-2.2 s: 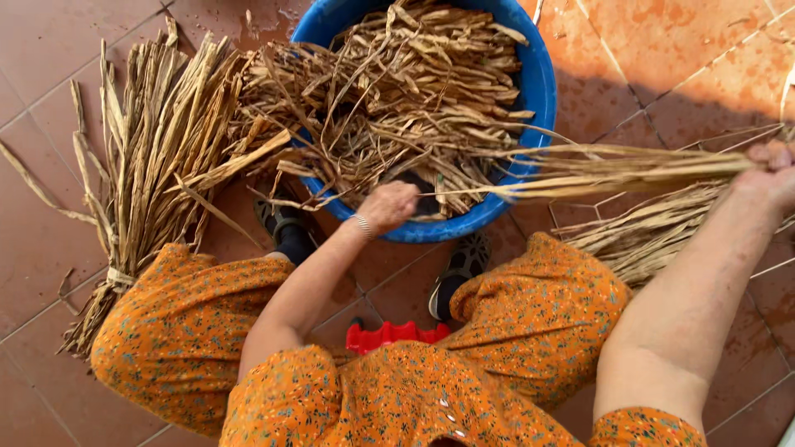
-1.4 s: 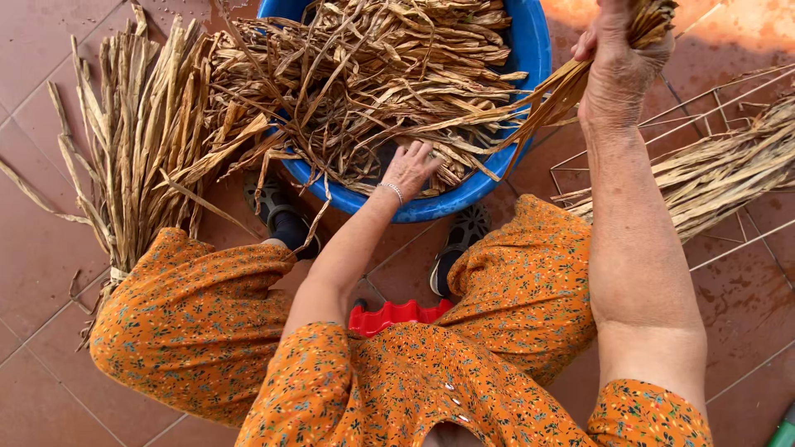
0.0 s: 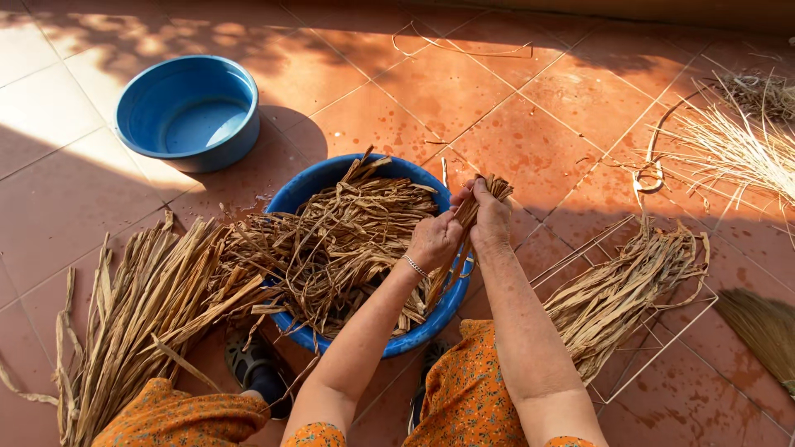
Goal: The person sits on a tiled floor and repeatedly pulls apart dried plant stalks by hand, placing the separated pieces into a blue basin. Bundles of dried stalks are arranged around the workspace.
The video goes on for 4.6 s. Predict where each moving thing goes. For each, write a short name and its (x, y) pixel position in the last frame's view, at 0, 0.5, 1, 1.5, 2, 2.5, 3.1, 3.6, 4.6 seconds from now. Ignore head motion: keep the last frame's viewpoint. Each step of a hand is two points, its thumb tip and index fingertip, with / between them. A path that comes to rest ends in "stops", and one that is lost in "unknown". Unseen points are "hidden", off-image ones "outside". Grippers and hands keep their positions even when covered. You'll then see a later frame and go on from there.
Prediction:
bunch of dried stalks: (465, 221) (501, 251) (527, 261) (553, 260) (494, 245) (482, 242) (417, 242) (438, 228) (521, 255)
left hand: (452, 219)/(457, 216) (437, 298)/(434, 306) (409, 320)/(404, 320) (383, 322)/(382, 323) (360, 312)/(364, 308) (391, 337)/(390, 332) (390, 217)/(392, 215) (423, 212)/(429, 193) (379, 316)/(375, 316)
right hand: (480, 179)/(471, 185) (556, 192)/(549, 195) (624, 215)/(621, 216) (676, 216)/(674, 218) (500, 197)/(495, 205) (493, 189)/(490, 204) (400, 212)/(393, 206) (442, 182)/(438, 185) (659, 209)/(652, 219)

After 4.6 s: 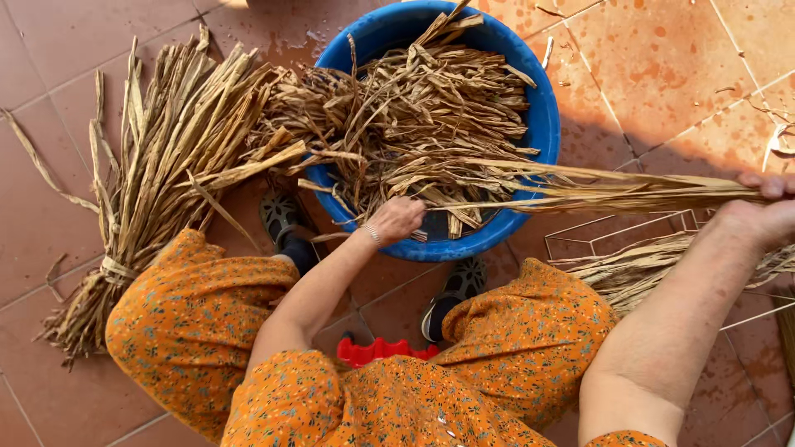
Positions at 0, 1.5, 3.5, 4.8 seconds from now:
bunch of dried stalks: (609, 189) (533, 92) (588, 67) (691, 242)
left hand: (420, 213)/(416, 213) (376, 116)/(371, 110) (437, 77)/(433, 76) (694, 81)/(747, 63)
right hand: outside (651, 57)/(656, 55) outside (750, 362)/(746, 349)

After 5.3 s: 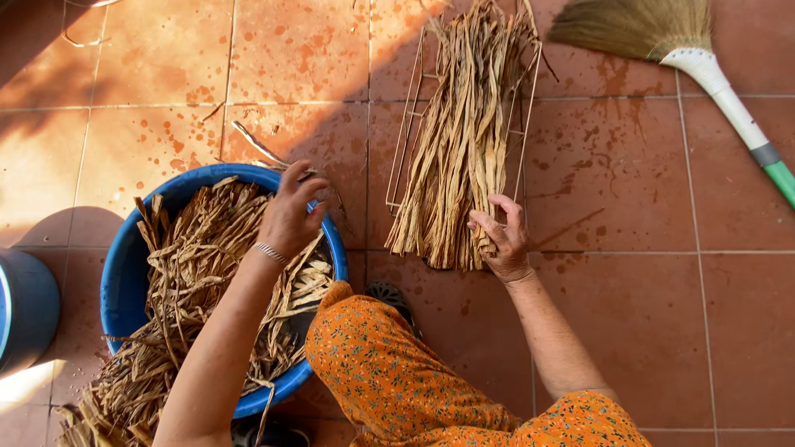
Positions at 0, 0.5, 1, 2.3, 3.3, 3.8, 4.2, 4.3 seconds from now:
thin bunch of dried stalks: hidden hidden hidden (274, 209) (269, 159) (299, 139) (304, 135) (332, 152)
left hand: (322, 208)/(322, 189) (281, 261)/(281, 250) (276, 290)/(273, 284) (285, 212)/(278, 207) (280, 165)/(296, 161) (302, 159)/(308, 148) (317, 155)/(326, 148) (336, 169)/(346, 165)
right hand: (469, 231)/(475, 210) (497, 235)/(473, 221) (455, 203)/(444, 191) (255, 200)/(257, 196) (256, 141)/(256, 156) (279, 113)/(275, 121) (273, 127)/(273, 134) (269, 130)/(269, 137)

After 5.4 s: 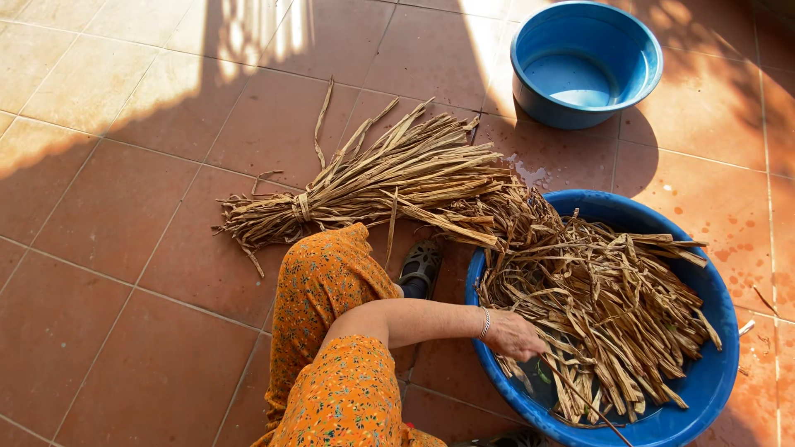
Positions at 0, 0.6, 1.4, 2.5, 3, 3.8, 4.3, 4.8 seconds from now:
thin bunch of dried stalks: (609, 425) (675, 420) (782, 414) (752, 381) (711, 416) outside outside outside
left hand: (528, 354)/(531, 352) (558, 362)/(562, 353) (661, 359)/(664, 361) (736, 383)/(726, 388) (648, 409)/(663, 409) (535, 363)/(534, 362) (494, 317)/(496, 312) (571, 345)/(576, 341)
right hand: (769, 381)/(757, 378) (777, 394)/(763, 392) (745, 380)/(744, 381) outside/(767, 359) outside outside outside outside

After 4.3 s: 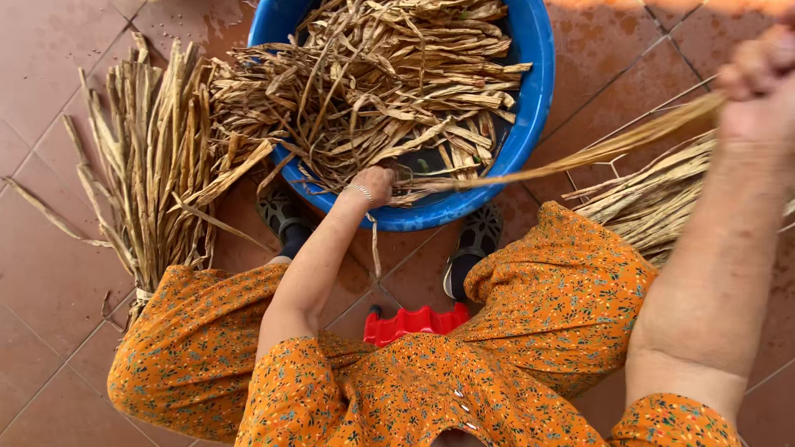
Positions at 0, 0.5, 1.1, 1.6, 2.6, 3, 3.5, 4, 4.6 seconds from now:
thin bunch of dried stalks: (596, 151) (605, 122) (530, 87) (493, 99) (584, 75) (599, 84) (581, 95) (584, 111) (511, 92)
left hand: (392, 182)/(391, 175) (460, 126)/(460, 117) (443, 70)/(449, 67) (472, 18)/(485, 30) (439, 182)/(440, 187) (385, 182)/(383, 185) (396, 171)/(389, 160) (472, 110)/(480, 97) (485, 20)/(490, 9)
right hand: outside/(779, 40) outside (507, 24)/(500, 27) (486, 2)/(462, 7) outside outside outside outside/(600, 6) outside

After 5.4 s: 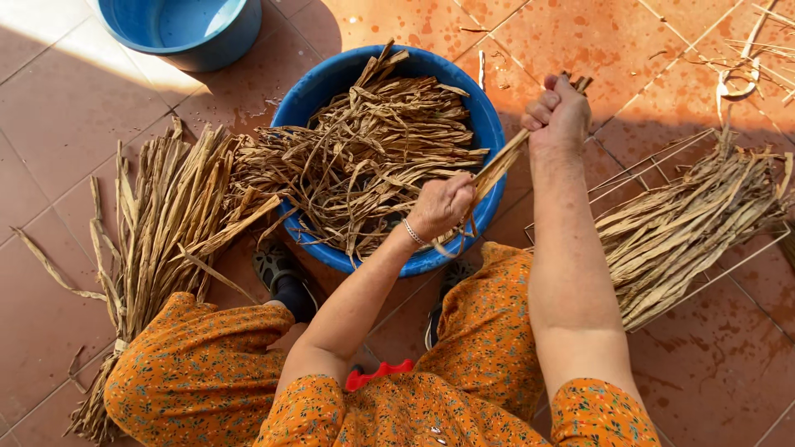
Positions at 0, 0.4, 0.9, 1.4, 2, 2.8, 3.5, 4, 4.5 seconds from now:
thin bunch of dried stalks: (503, 161) (524, 169) (567, 199) (576, 212) (573, 209) (529, 192) (469, 166) (490, 175) (539, 183)
left hand: (466, 182)/(468, 189) (447, 217)/(448, 221) (419, 259)/(421, 258) (382, 252)/(381, 256) (401, 203)/(403, 209) (455, 149)/(458, 151) (461, 120)/(467, 134) (466, 185)/(463, 192) (447, 235)/(449, 239)
right hand: (563, 68)/(552, 75) (617, 87)/(603, 90) (728, 140)/(717, 141) (745, 163)/(734, 167) (698, 121)/(683, 137) (530, 102)/(529, 100) (482, 84)/(467, 90) (543, 92)/(533, 96) (641, 112)/(634, 109)

